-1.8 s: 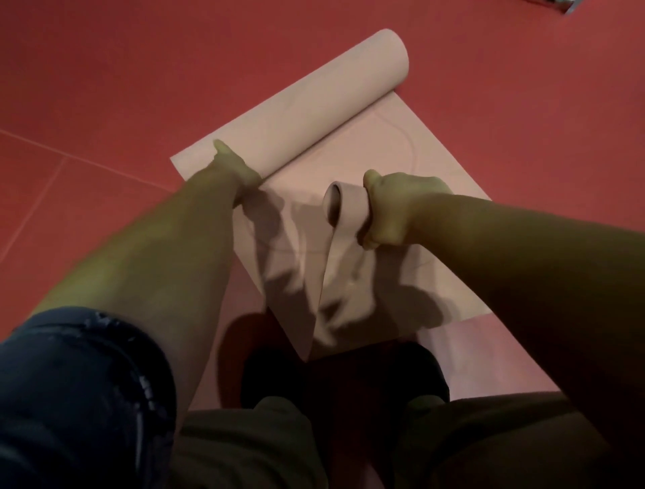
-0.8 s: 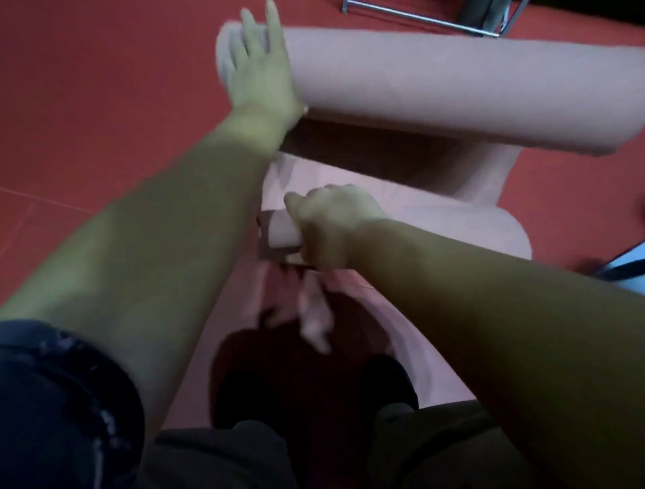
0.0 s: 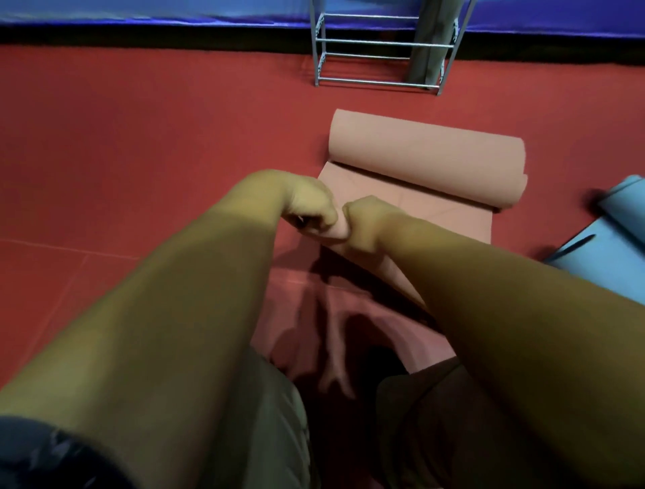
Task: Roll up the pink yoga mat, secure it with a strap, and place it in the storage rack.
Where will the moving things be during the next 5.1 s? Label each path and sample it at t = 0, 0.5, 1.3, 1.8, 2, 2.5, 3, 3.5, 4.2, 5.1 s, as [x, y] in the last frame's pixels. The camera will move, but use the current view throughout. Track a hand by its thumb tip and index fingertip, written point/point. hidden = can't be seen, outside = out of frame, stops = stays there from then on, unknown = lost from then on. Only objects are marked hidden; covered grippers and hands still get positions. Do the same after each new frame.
pink yoga mat: [413, 202] [402, 210] [459, 209] [480, 237] [481, 241] [456, 241] [460, 224] [446, 236] [442, 258] [444, 261]
left hand: [325, 232]/[325, 232] [320, 224]/[336, 214] [376, 228]/[375, 187] [406, 257]/[402, 220] [412, 260]/[406, 213] [366, 236]/[373, 222] [363, 215]/[358, 194] [358, 261]/[354, 228] [334, 280]/[340, 259] [373, 262]/[380, 244]
right hand: [339, 249]/[349, 235] [410, 260]/[407, 231] [475, 249]/[496, 218] [493, 297]/[510, 260] [500, 291]/[511, 252] [471, 288]/[475, 248] [488, 255]/[532, 238] [486, 280]/[512, 258] [478, 321]/[497, 286] [503, 296]/[484, 277]

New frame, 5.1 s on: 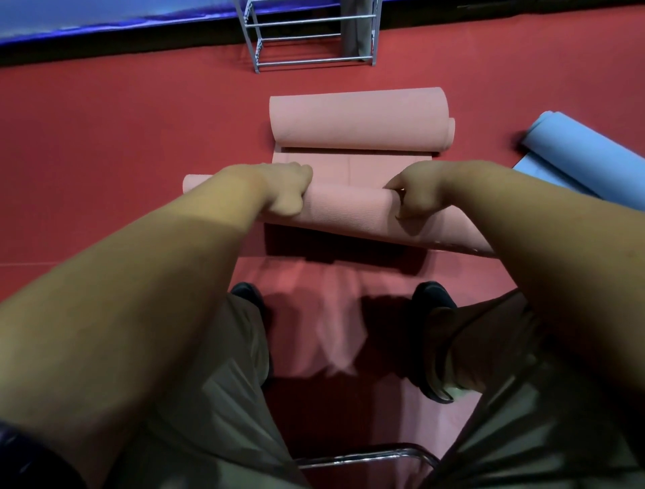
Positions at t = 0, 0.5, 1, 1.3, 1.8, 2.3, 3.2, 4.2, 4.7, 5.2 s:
pink yoga mat: [351, 197] [350, 195] [354, 197] [357, 197] [355, 198] [364, 202] [369, 191] [369, 179] stops
left hand: [288, 206]/[295, 191] [295, 212]/[291, 183] [293, 212]/[298, 198] [299, 215]/[307, 193] [304, 226]/[312, 213] [319, 233]/[329, 197] [334, 203]/[339, 181] [328, 206]/[338, 165] [336, 210]/[341, 172] [336, 200]/[343, 171]
right hand: [402, 218]/[391, 207] [395, 226]/[399, 200] [395, 230]/[404, 211] [395, 223]/[402, 210] [392, 232]/[394, 212] [390, 238]/[398, 212] [390, 225]/[395, 194] [394, 199]/[395, 194] [392, 199]/[395, 191] [388, 220]/[394, 173]

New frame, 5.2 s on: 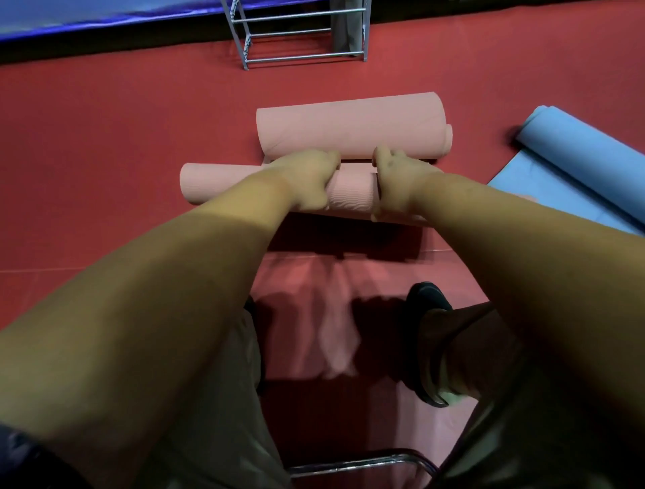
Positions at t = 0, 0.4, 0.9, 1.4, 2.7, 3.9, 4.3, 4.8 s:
pink yoga mat: [356, 184] [352, 183] [354, 186] [354, 186] [351, 189] stops
left hand: [323, 203]/[330, 173] [315, 216]/[321, 172] [325, 224]/[326, 174] [324, 208]/[326, 176] [322, 219]/[318, 178] [319, 227]/[316, 182] [321, 220]/[315, 188] [321, 217]/[318, 182]
right hand: [378, 223]/[383, 173] [381, 206]/[381, 191] [376, 216]/[380, 199] [372, 217]/[379, 182] [368, 219]/[373, 192] [362, 225]/[367, 197] [365, 227]/[371, 198] [365, 226]/[370, 180]

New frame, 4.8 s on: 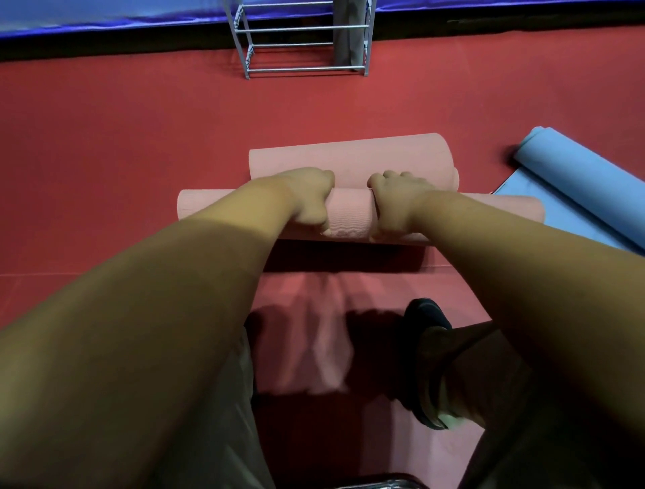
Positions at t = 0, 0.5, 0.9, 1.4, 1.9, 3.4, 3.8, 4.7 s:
left hand: [324, 231]/[321, 195] [326, 233]/[325, 194] [326, 243]/[320, 192] [326, 240]/[315, 198] [325, 241]/[310, 208] [328, 247]/[324, 201] [327, 241]/[327, 205] [328, 242]/[321, 203]
right hand: [369, 242]/[374, 195] [368, 245]/[376, 192] [366, 245]/[375, 209] [361, 244]/[366, 207] [359, 250]/[368, 197] [359, 249]/[374, 221] [356, 249]/[365, 191] [357, 252]/[367, 200]

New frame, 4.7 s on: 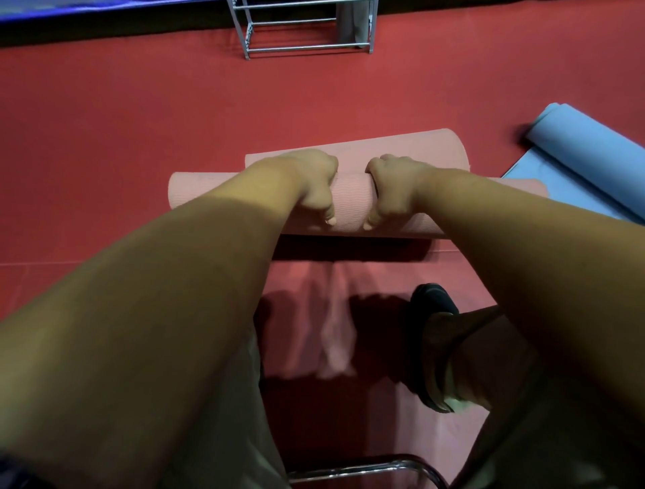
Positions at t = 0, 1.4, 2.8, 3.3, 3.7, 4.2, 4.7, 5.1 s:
pink yoga mat: [353, 199] [351, 199] [339, 191] [337, 166] [344, 194] [357, 188] [361, 199] [355, 202]
left hand: [332, 227]/[324, 187] [324, 222]/[326, 183] [314, 219]/[310, 178] [312, 191]/[291, 116] [322, 214]/[308, 143] [339, 209]/[325, 143] [344, 235]/[327, 151] [344, 222]/[327, 167]
right hand: [362, 237]/[373, 183] [359, 236]/[371, 187] [349, 220]/[358, 164] [339, 189]/[358, 122] [354, 217]/[368, 158] [358, 221]/[375, 143] [364, 227]/[385, 179] [362, 234]/[365, 159]

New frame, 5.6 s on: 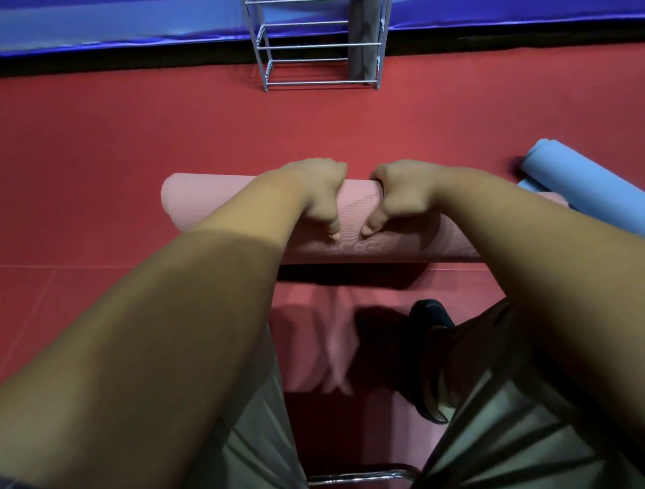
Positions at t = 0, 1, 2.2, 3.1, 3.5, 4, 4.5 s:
pink yoga mat: [359, 219] [357, 228] [362, 227] [369, 228] stops
left hand: [338, 238]/[334, 189] [337, 241]/[329, 198] [352, 244]/[336, 209] [357, 239]/[343, 198] [356, 237]/[347, 184] [366, 234]/[349, 190] [358, 239]/[345, 192]
right hand: [364, 240]/[377, 204] [358, 255]/[364, 206] [372, 247]/[370, 191] [381, 244]/[380, 197] [377, 232]/[384, 194] [377, 242]/[388, 199] [377, 240]/[384, 197]

